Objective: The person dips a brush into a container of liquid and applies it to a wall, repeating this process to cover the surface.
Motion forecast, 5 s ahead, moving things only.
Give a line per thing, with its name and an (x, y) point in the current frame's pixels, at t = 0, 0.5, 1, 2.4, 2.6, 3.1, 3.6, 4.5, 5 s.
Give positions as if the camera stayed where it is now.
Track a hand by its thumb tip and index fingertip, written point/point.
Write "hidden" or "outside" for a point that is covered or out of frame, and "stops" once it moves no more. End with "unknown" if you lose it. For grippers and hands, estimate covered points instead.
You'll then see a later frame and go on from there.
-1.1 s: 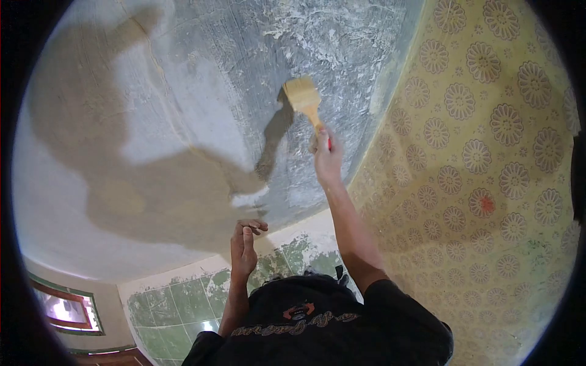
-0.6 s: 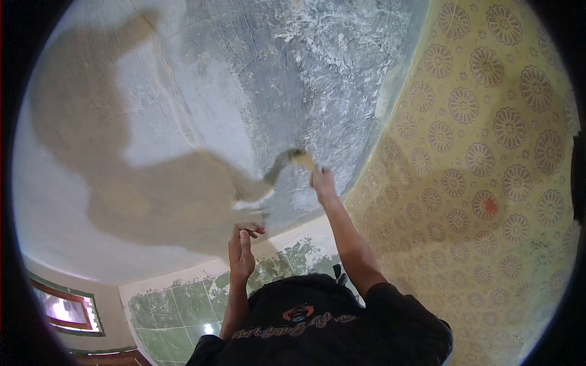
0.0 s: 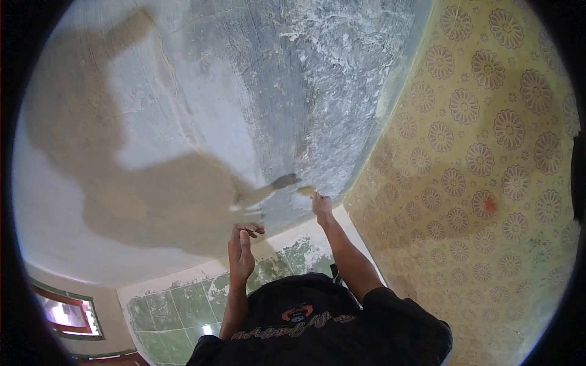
yellow paintbrush: (309, 192) (305, 132) (317, 120) (311, 172) (315, 122) (309, 172) (306, 176) (314, 159) (312, 162)
left hand: (242, 229)/(254, 230) (242, 230)/(255, 231) (242, 232)/(253, 233) (238, 231)/(250, 232) (241, 228)/(252, 230) (243, 230)/(254, 231) (243, 232)/(255, 233) (244, 236)/(257, 236) (264, 242)/(276, 242)
right hand: (315, 187)/(310, 195) (318, 156)/(309, 163) (332, 137)/(328, 147) (319, 175)/(315, 185) (334, 146)/(327, 158) (319, 176)/(315, 186) (318, 185)/(314, 192) (327, 162)/(322, 173) (326, 175)/(319, 183)

